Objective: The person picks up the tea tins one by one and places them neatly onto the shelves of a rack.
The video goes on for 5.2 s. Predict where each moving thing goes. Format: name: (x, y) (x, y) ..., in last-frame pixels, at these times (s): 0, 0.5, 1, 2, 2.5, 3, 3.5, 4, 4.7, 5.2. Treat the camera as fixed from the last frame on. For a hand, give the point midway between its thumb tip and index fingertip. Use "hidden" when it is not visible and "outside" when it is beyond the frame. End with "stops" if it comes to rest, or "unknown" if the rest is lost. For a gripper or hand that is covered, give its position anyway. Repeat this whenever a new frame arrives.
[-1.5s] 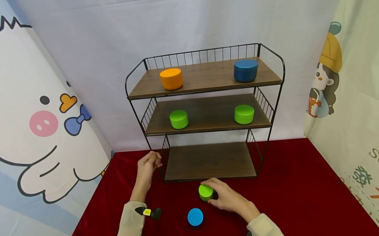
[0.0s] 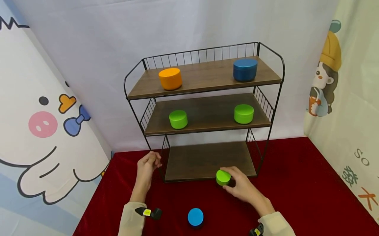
small green tea tin: (223, 178) (224, 175) (226, 174) (231, 170) (234, 169) (237, 168) stops
right hand: (217, 174) (219, 172) (221, 171) (225, 167) (228, 166) (231, 165) (231, 164) (233, 164) (239, 168) (227, 178)

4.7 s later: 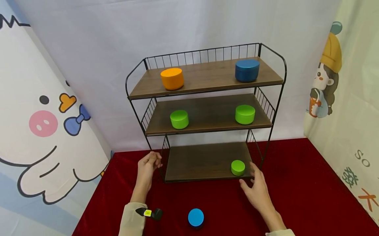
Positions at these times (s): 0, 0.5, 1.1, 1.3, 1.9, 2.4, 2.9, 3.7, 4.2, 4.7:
right hand: (239, 169) (228, 179) (218, 186) (213, 190) (199, 203) (192, 210) (189, 213) (188, 214) (188, 213) (188, 211)

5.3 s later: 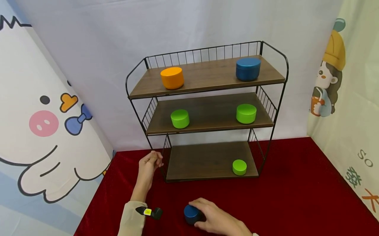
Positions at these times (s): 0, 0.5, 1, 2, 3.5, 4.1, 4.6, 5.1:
small blue tea tin: (192, 214) (191, 207) (190, 198) (188, 184) (183, 175) (182, 171) stops
right hand: (188, 208) (187, 201) (186, 194) (185, 181) (180, 172) (179, 168) stops

